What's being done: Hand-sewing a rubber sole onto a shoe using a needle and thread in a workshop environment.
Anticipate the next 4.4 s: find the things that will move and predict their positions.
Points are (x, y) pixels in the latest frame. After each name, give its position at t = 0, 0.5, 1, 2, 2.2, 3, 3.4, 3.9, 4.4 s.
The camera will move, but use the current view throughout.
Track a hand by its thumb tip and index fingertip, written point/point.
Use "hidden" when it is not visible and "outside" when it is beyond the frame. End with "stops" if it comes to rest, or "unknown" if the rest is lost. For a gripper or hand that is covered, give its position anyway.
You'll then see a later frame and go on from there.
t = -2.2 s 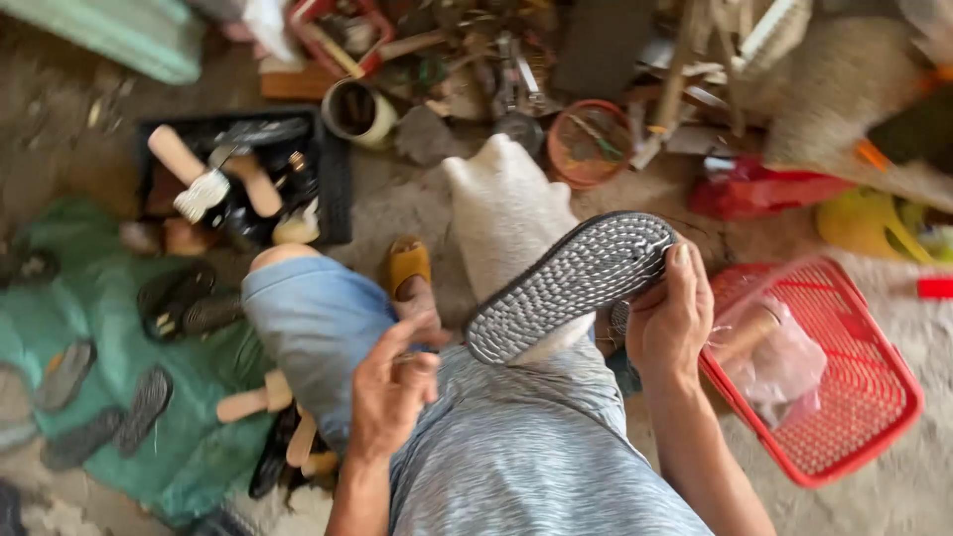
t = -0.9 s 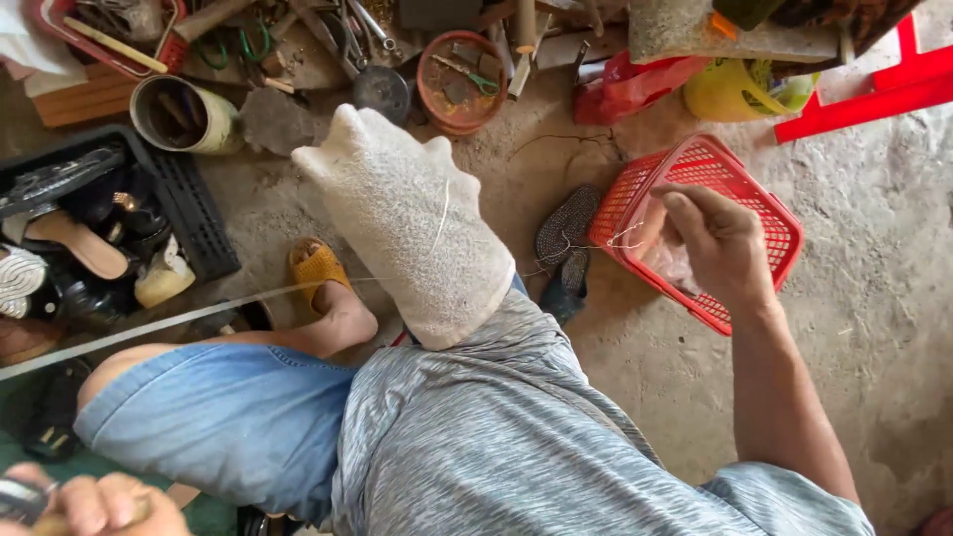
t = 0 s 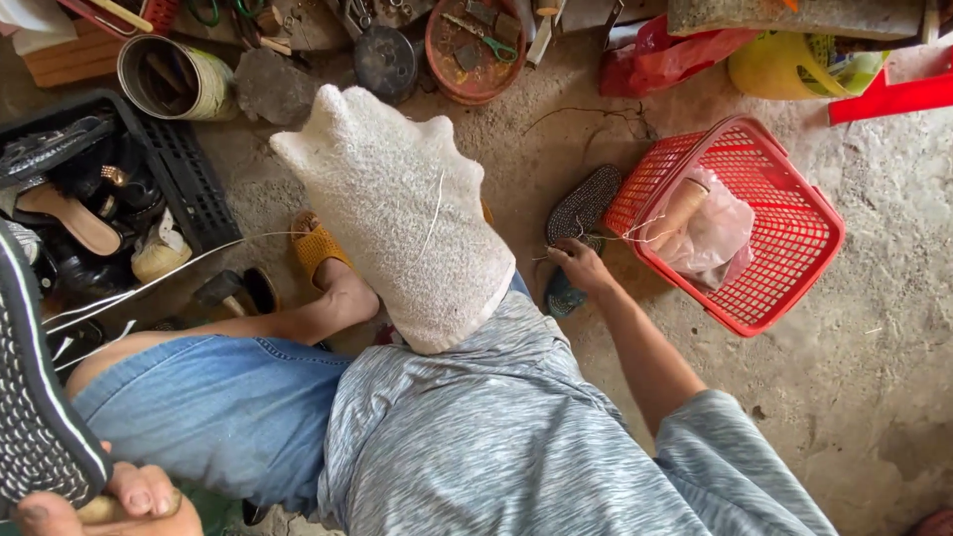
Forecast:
black rubber sole with white stitching: (30, 395) (62, 282) (94, 246) (307, 40) (278, 34) outside outside (248, 353) (680, 290)
black slide sandal: (582, 205) (582, 205) (582, 205) (594, 155) (530, 210) (438, 273) (437, 304) (397, 330) (397, 330)
wooden-handled sewing awl: (107, 509) (116, 450) (141, 419) (271, 163) (248, 205) outside outside outside (412, 404)
strand of white thread: (171, 272) (171, 257) (199, 239) (319, 101) (344, 72) (166, 331) (185, 270) (624, 307) hidden
left hand: (47, 488)/(74, 464) (70, 440)/(71, 406) (93, 394)/(99, 368) (254, 99)/(254, 137) (216, 130)/(212, 126) outside outside (172, 520)/(156, 458) (462, 390)/(436, 329)
right hand: (553, 251)/(555, 244) (614, 234)/(604, 251) (564, 269)/(564, 273) (597, 229)/(611, 206) (600, 253)/(614, 215) (489, 333)/(490, 252) (481, 367)/(474, 305) (466, 413)/(446, 316) (729, 297)/(698, 262)

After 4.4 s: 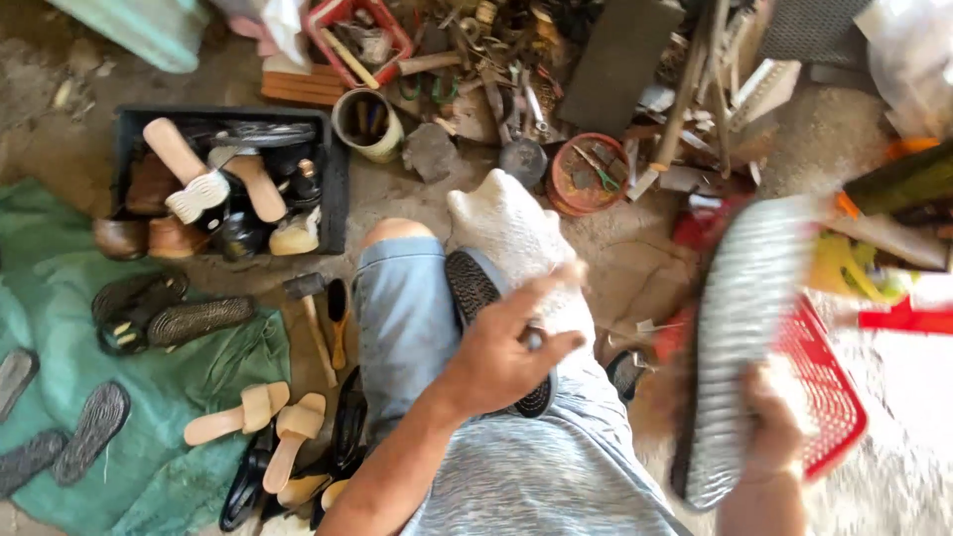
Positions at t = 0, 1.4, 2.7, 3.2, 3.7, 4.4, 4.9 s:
black rubber sole with white stitching: (737, 350) (647, 290) (637, 254) stops
wooden-handled sewing awl: (532, 339) (410, 288) (517, 296) (369, 267) (372, 277) (399, 278) (392, 269)
spool of white thread: (732, 342) (732, 342) (732, 342) (732, 342) (703, 345) (714, 353) (750, 425)
strand of white thread: hidden (732, 378) (717, 363) (622, 468) (646, 369) stops
left hand: (573, 341)/(574, 287) (427, 265)/(434, 245) (538, 304)/(545, 284) (386, 229)/(395, 218) (397, 286)/(384, 274) (421, 288)/(407, 285) (416, 280)/(402, 279)
right hand: (777, 363)/(752, 338) (682, 297)/(668, 282) (616, 364)/(637, 327) outside (700, 360)/(712, 359) (710, 371)/(707, 375) (745, 439)/(774, 450)

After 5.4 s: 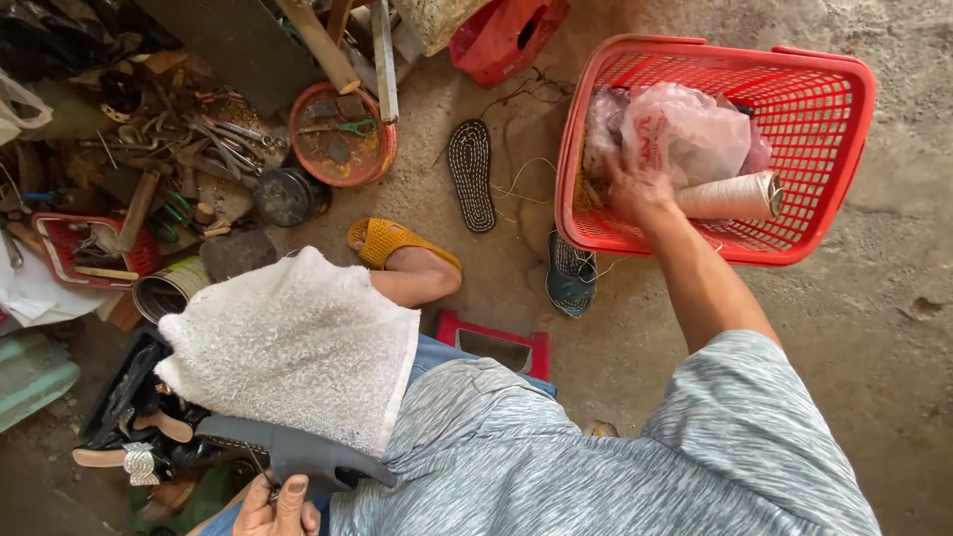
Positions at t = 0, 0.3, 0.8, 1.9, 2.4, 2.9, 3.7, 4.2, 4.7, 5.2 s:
wooden-handled sewing awl: (276, 491) (266, 501) (264, 507) (273, 495) (270, 487) (303, 497) (323, 507) (314, 496) (304, 493) (300, 500)
translucent pink plastic bag: (685, 137) (682, 151) (667, 143) (649, 131) (600, 176) (600, 176) (600, 176) (600, 176) (600, 176) (600, 202)
large red plastic basket: (713, 149) (713, 149) (713, 149) (713, 149) (713, 149) (713, 149) (713, 149) (678, 134) (632, 204) (615, 200)
left hand: (297, 479)/(298, 476) (289, 493)/(285, 483) (288, 495)/(284, 482) (306, 488)/(294, 474) (303, 478)/(294, 475) (330, 480)/(321, 467) (343, 490)/(339, 471) (334, 478)/(331, 465) (328, 480)/(327, 472) (324, 483)/(326, 483)
right hand: (612, 181)/(606, 154) (642, 190)/(655, 203) (622, 176)/(626, 151) (618, 158)/(621, 155) (665, 208)/(672, 213) (572, 169)/(546, 178) (590, 150)/(586, 154) (555, 189)/(579, 181) (575, 254)/(587, 252) (603, 201)/(626, 189)

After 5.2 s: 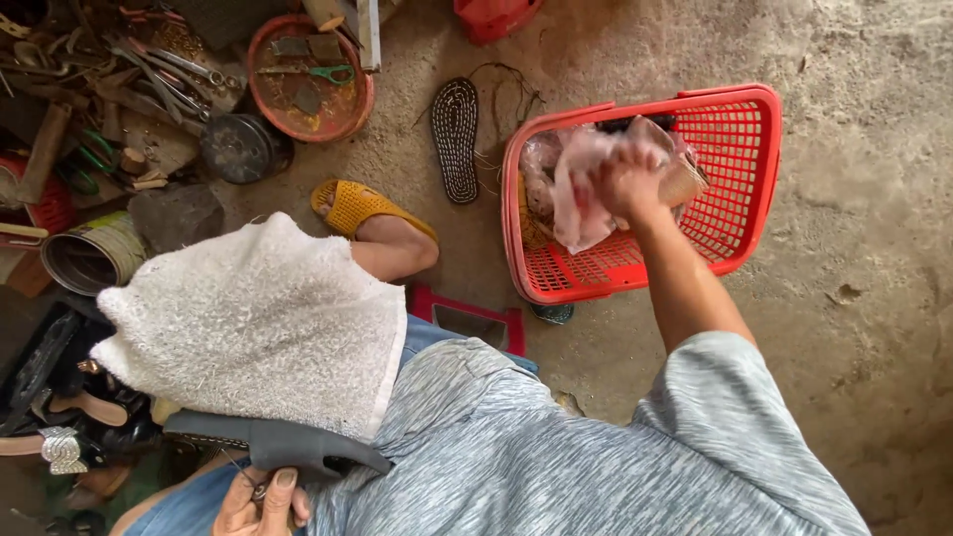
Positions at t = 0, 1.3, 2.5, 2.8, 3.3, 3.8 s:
wooden-handled sewing awl: (259, 493) (260, 488) (296, 463) (296, 462) (308, 450) (269, 521)
translucent pink plastic bag: (596, 182) (583, 207) (525, 240) stops
spool of black thread: (643, 124) (643, 124) (626, 142) (606, 147) (691, 139) (383, 408)
left hand: (285, 474)/(287, 472) (288, 475)/(289, 470) (320, 453)/(319, 440) (326, 447)/(322, 433) (333, 439)/(331, 420) (286, 495)/(267, 479)
right hand: (588, 175)/(613, 164) (593, 185)/(608, 185) (649, 138)/(651, 115) (629, 150)/(632, 126) (702, 139)/(734, 95) (474, 343)/(435, 299)

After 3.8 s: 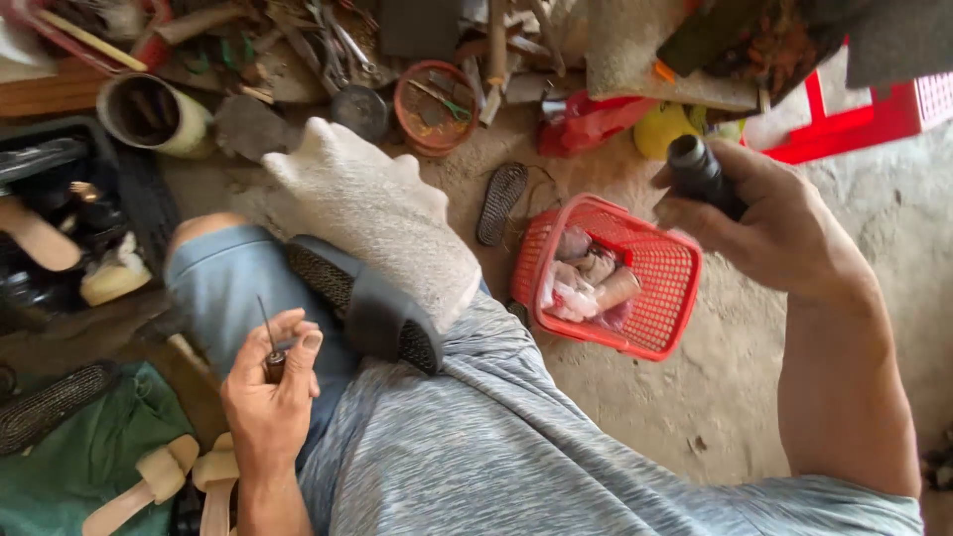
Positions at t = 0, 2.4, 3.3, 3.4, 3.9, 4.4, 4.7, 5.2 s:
wooden-handled sewing awl: (276, 357) (255, 386) (289, 395) (323, 383) (322, 397) (320, 388) (316, 386) (313, 391)
left hand: (316, 340)/(303, 318) (306, 369)/(297, 348) (315, 381)/(314, 377) (348, 374)/(350, 362) (358, 391)/(356, 379) (354, 381)/(352, 374) (350, 377)/(347, 372) (346, 380)/(344, 371)
right hand: (672, 223)/(666, 190) (483, 314)/(469, 248) unknown

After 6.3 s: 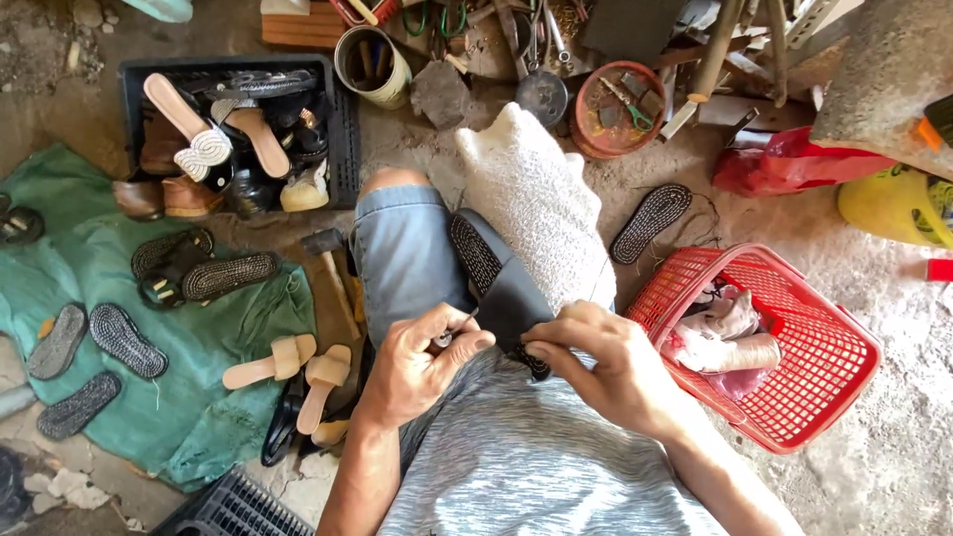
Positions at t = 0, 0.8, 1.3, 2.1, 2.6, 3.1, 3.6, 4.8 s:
black slide sandal: (502, 293) (502, 289) (547, 299) (525, 298) (515, 286) (500, 276) (495, 274) (492, 286)
wooden-handled sewing awl: (442, 339) (437, 308) hidden hidden hidden hidden hidden (465, 302)
left hand: (488, 333)/(481, 339) (449, 316)/(448, 275) (489, 335)/(504, 299) (491, 297)/(511, 265) (477, 297)/(503, 264) (478, 300)/(503, 263) (480, 291)/(512, 252) (488, 292)/(497, 275)
right hand: (535, 353)/(530, 342) (540, 325)/(526, 268) (594, 320)/(594, 280) (572, 326)/(580, 284) (557, 335)/(565, 285) (549, 332)/(545, 266) (547, 328)/(542, 263) (611, 283)/(579, 248)

